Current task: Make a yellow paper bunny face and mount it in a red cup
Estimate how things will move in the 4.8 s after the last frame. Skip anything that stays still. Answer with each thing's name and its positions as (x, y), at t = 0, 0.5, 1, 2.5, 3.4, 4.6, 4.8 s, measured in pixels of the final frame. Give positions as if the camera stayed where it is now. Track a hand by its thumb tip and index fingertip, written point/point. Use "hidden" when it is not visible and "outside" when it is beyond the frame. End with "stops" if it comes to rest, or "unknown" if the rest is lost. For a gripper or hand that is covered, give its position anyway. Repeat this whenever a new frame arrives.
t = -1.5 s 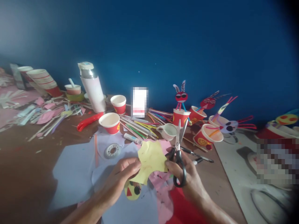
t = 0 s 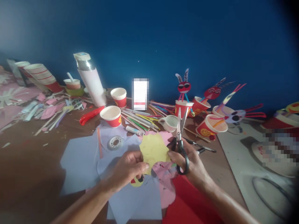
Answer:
black-handled scissors: (179, 139) (164, 155) (149, 169) (153, 170) stops
large yellow paper sheet: (154, 151) (131, 135) (131, 134) (135, 137) (135, 136) stops
left hand: (151, 166)/(151, 169) (136, 145)/(133, 151) (138, 147)/(134, 153) (144, 152)/(140, 155) (140, 146)/(138, 158) stops
right hand: (168, 154)/(171, 145) (159, 172)/(158, 159) (147, 195)/(148, 185) (151, 188)/(149, 181) (150, 189)/(148, 181) (146, 190)/(149, 183) (147, 190)/(150, 183)

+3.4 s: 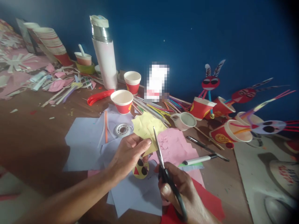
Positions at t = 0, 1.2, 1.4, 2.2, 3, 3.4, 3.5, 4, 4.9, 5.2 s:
black-handled scissors: (163, 167) (162, 168) (162, 168) (165, 170) (167, 174) (167, 173) (167, 173) (168, 173) (170, 168) (170, 169)
large yellow paper sheet: (148, 128) (148, 126) (149, 126) (154, 133) (156, 141) (156, 142) (156, 143) (156, 143) (159, 134) (154, 136)
left hand: (152, 139)/(148, 151) (150, 139)/(147, 149) (149, 139)/(146, 149) (146, 144)/(148, 150) (144, 150)/(145, 154) (143, 151)/(143, 156) (142, 152)/(143, 156) (143, 150)/(143, 156) (148, 143)/(145, 150) (146, 142)/(144, 148)
right hand: (160, 187)/(154, 177) (154, 187)/(155, 179) (155, 187)/(155, 179) (165, 200)/(160, 185) (169, 205)/(161, 187) (170, 204)/(167, 192) (170, 203)/(168, 194) (171, 205)/(165, 191) (169, 196)/(167, 184) (169, 195)/(164, 183)

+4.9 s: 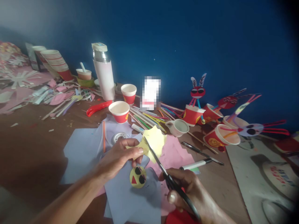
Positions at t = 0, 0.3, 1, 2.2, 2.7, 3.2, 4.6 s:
black-handled scissors: (165, 174) (165, 174) (163, 173) (180, 162) (167, 162) (163, 176) (164, 180)
large yellow paper sheet: (154, 141) (150, 143) hidden hidden (151, 164) stops
small yellow paper piece: hidden hidden (142, 149) (158, 164) (143, 143) (142, 144) (145, 150)
left hand: (143, 150)/(141, 157) (142, 149)/(140, 155) (145, 153)/(141, 159) (161, 170)/(156, 175) (147, 149)/(143, 155) (146, 152)/(143, 157) (149, 159)/(147, 164)
right hand: (163, 200)/(163, 190) (164, 199)/(161, 189) (160, 193)/(157, 184) (167, 174)/(169, 162) (165, 188)/(161, 169) (165, 204)/(155, 186) (164, 209)/(160, 196)

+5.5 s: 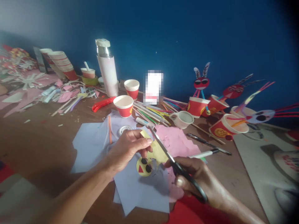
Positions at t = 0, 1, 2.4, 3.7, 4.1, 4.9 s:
black-handled scissors: (172, 162) (174, 144) (178, 138) stops
small yellow paper piece: (146, 136) (131, 132) (125, 131) (129, 130) (127, 130) (130, 133)
tiny yellow paper triangle: hidden (141, 136) (141, 136) (141, 136) (141, 136) (140, 130)
left hand: (152, 141)/(150, 147) (136, 135)/(134, 141) (126, 133)/(126, 142) (131, 131)/(130, 138) (130, 130)/(128, 136) (133, 134)/(133, 139)
right hand: (172, 180)/(168, 174) (182, 149)/(180, 151) (185, 143)/(181, 138) (156, 140)/(153, 141) (145, 142)/(147, 145) (145, 135)/(145, 139)

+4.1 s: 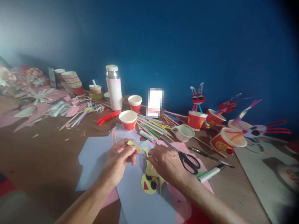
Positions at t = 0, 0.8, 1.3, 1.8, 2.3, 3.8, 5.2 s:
small yellow paper piece: (134, 146) (138, 148) (145, 155) (144, 157) (142, 153) (145, 154) (148, 155)
tiny yellow paper triangle: (145, 151) (145, 145) (149, 146) (144, 151) (154, 141) (144, 148) hidden
left hand: (137, 146)/(135, 151) (140, 150)/(139, 155) (146, 156)/(147, 160) (145, 156)/(143, 162) (142, 152)/(141, 158) (146, 157)/(147, 160) (141, 158)/(150, 154)
right hand: (150, 156)/(152, 159) (150, 150)/(150, 153) (151, 153)/(150, 159) (148, 160)/(146, 166) (157, 147)/(156, 154) (150, 154)/(152, 152) (154, 144)/(152, 163)

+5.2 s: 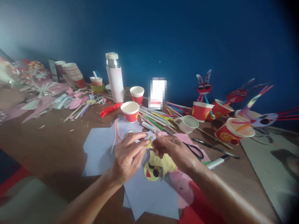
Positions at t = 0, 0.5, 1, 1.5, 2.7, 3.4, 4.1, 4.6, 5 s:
small yellow paper piece: (149, 143) (149, 143) (155, 142) (158, 143) (149, 139) stops
left hand: (143, 146)/(152, 142) (142, 143)/(151, 140) (146, 146)/(154, 145) (147, 145)/(150, 152) (149, 145)/(145, 152) (145, 141)/(144, 147) (146, 141)/(145, 149) (147, 145)/(145, 150) (148, 145)/(144, 151)
right hand: (156, 133)/(153, 151) (157, 132)/(149, 155) (153, 139)/(156, 149) (157, 140)/(161, 147) (151, 149)/(160, 153) (152, 152)/(159, 155) stops

